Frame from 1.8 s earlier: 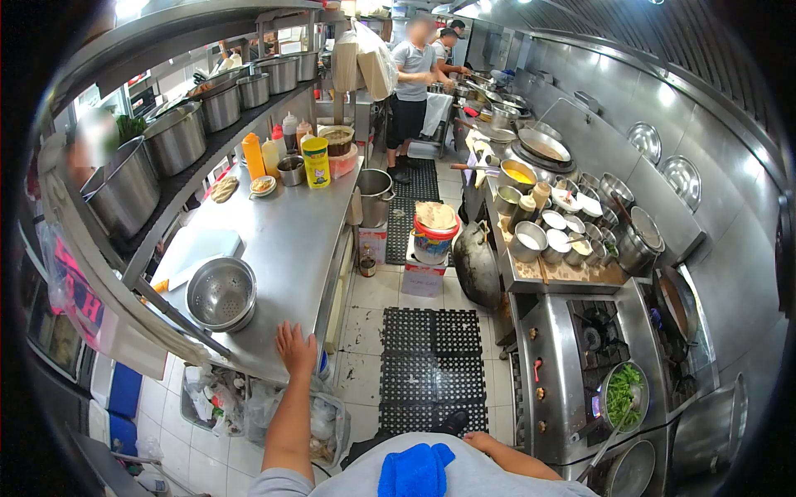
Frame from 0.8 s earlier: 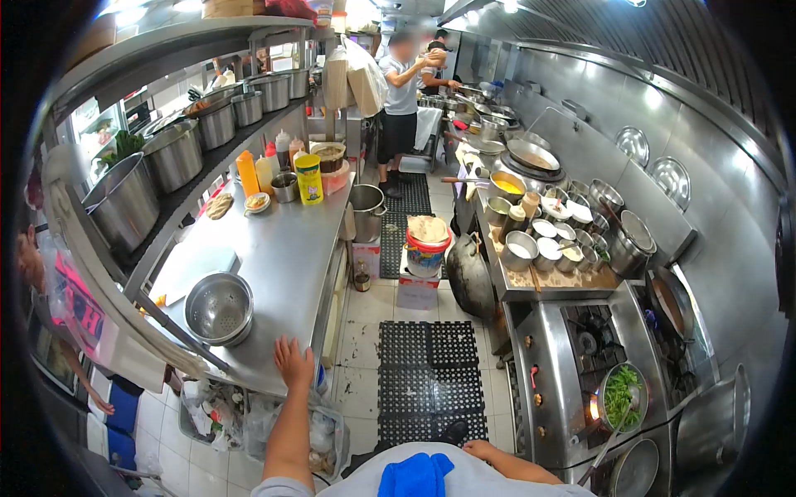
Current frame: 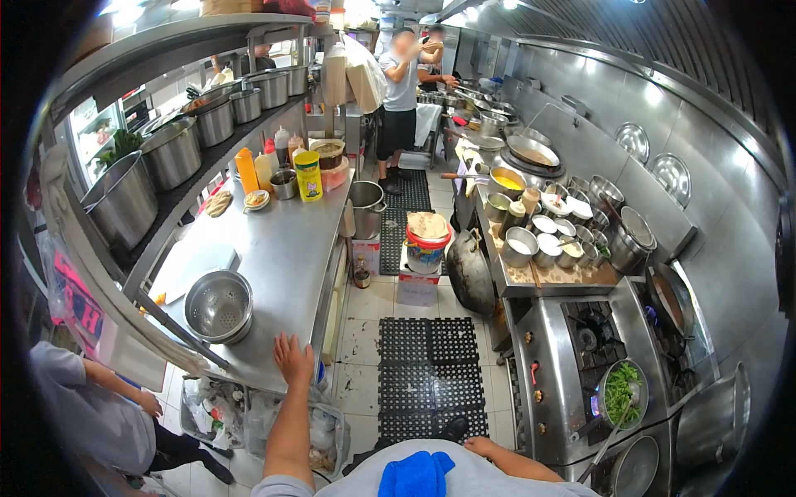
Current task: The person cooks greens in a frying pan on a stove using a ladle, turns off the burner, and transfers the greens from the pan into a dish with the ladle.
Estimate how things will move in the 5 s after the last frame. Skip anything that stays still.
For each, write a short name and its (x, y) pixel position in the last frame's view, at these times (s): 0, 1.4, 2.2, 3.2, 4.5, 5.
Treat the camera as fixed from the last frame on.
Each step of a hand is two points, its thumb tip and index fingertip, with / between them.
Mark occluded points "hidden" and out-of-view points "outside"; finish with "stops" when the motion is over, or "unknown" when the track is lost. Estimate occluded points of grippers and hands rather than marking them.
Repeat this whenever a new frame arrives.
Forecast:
long steel ladle: (616, 429) (616, 429) (616, 429) (633, 420) (619, 406) (619, 406)
left hand: (307, 348)/(293, 337) (307, 348)/(293, 337) (303, 345)/(292, 338) (426, 378)/(427, 367) (587, 388)/(579, 396) (572, 389)/(570, 397)
right hand: (459, 448)/(464, 449) (457, 447)/(462, 448) (458, 444)/(464, 445) (602, 464)/(604, 465) (585, 440)/(594, 443) (590, 439)/(598, 442)

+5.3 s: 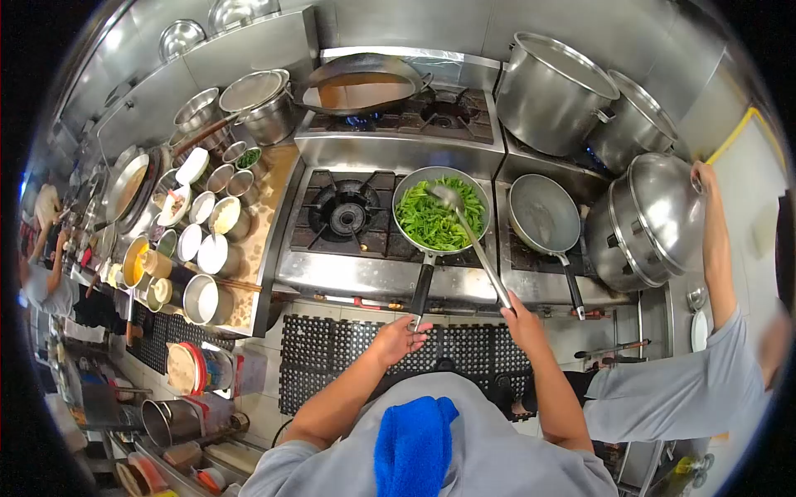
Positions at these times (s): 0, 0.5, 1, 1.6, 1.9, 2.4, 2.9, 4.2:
long steel ladle: (474, 241) (461, 236) (460, 258) (490, 254) (460, 257) (485, 253) (469, 269) (489, 253)
left hand: (410, 317)/(421, 322) (408, 323)/(419, 327) (401, 323)/(413, 323) stops
right hand: (505, 310)/(511, 292) (482, 298)/(489, 282) (493, 332)/(496, 314) (507, 332)/(515, 314) (494, 334)/(499, 315) (497, 309)/(504, 297) (510, 339)/(514, 322) (503, 308)/(511, 291)

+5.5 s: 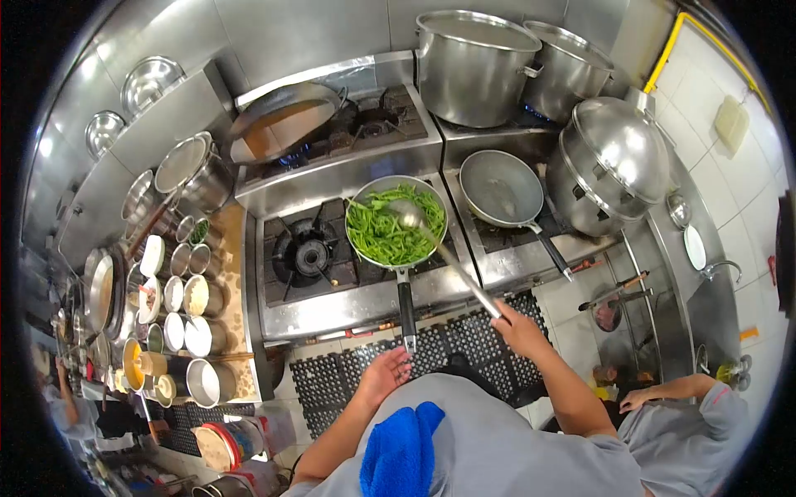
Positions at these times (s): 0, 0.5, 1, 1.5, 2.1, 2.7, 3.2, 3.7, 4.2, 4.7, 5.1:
long steel ladle: (445, 253) (443, 254) (436, 269) (421, 280) (421, 275) (423, 276) (450, 254) (450, 269) (442, 253) (439, 244) (417, 255)
right hand: (495, 322)/(499, 300) (491, 315)/(492, 294) (505, 328)/(499, 309) (491, 338)/(484, 322) (486, 331)/(481, 319) (492, 330)/(486, 311) (506, 328)/(506, 306) (493, 332)/(494, 312) (478, 315)/(481, 294) (486, 300)/(487, 280) (487, 299)/(480, 275)

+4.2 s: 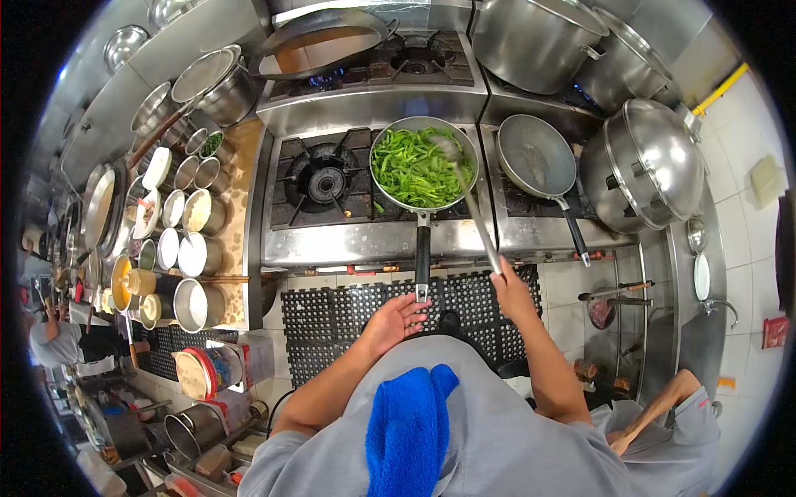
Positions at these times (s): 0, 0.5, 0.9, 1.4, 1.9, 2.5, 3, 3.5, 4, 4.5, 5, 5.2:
long steel ladle: (471, 204) (472, 193) (446, 199) (501, 210) (487, 189) (471, 199) (463, 208) (455, 177) (482, 225) (478, 216) (459, 202) (480, 220)
right hand: (496, 276)/(502, 255) (509, 263)/(513, 242) (509, 261)/(508, 235) (570, 285)/(568, 253) (528, 247)/(529, 225) (545, 275)/(540, 256) (521, 275)/(521, 252) (506, 229)/(510, 211) (553, 302)/(554, 272) (548, 288)/(549, 262) (521, 265)/(520, 237) (546, 295)/(547, 265)

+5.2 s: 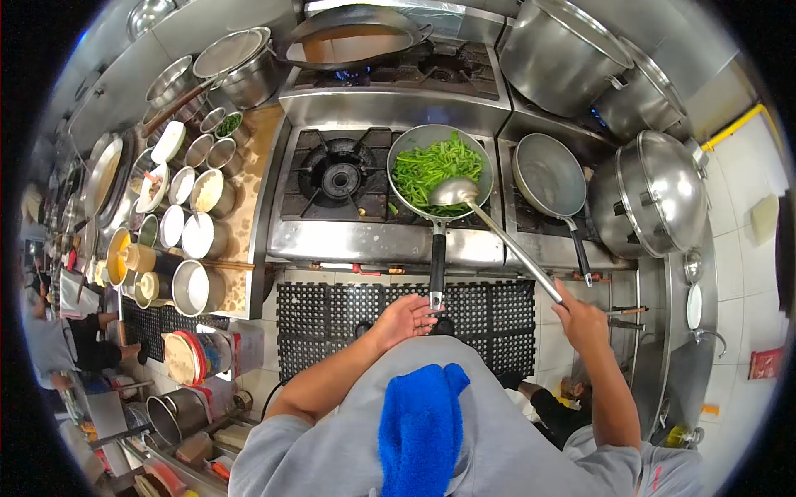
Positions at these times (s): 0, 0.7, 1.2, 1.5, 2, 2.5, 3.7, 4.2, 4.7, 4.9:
long steel ladle: (500, 232) (502, 204) (484, 234) (489, 209) (482, 221) (490, 233) (485, 230) (495, 242) (501, 244) (485, 249)
frying pan of greens: (439, 171) (442, 173) (446, 173) (449, 172) (449, 173) (449, 173) (448, 172) (451, 174) (467, 182) (466, 183)
left hand: (414, 294)/(432, 303) (419, 298)/(437, 304) (419, 298)/(436, 304) (422, 300)/(439, 303) (419, 299)/(438, 302) (415, 298)/(435, 301) (427, 295)/(441, 302) (430, 294)/(444, 299) (423, 294)/(433, 299) (423, 290)/(434, 297)
right hand: (556, 310)/(559, 282) (536, 281)/(542, 261) (526, 307)/(532, 284) (516, 279)/(520, 264) (520, 296)/(524, 276) (514, 309)/(521, 290) (509, 328)/(513, 310) (529, 318)/(532, 299) (514, 312)/(517, 296) (505, 322)/(505, 305)

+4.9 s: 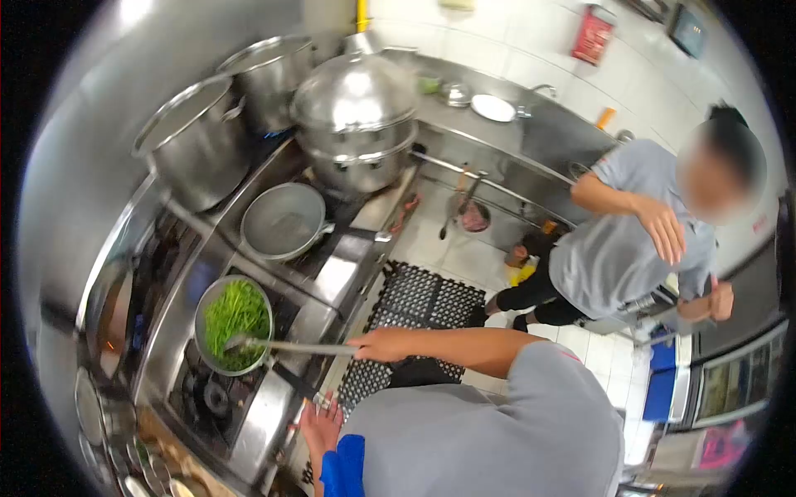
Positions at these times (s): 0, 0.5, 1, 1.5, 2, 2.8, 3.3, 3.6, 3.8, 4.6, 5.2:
long steel ladle: (286, 345) (286, 329) (256, 329) (265, 347) (274, 351) (269, 345) (277, 333) (265, 338) (246, 332) (265, 337) (285, 347)
frying pan of greens: (234, 326) (224, 334) (227, 333) (234, 333) (222, 342) stops
right hand: (358, 357)/(349, 344) (353, 342)/(345, 325) (313, 352)/(309, 340) (325, 362)/(322, 357) (346, 362)/(342, 349) (342, 349)/(331, 335) (353, 335)/(341, 324) (344, 340)/(332, 325) (311, 337)/(293, 320) (337, 364)/(331, 348) (361, 352)/(350, 336)

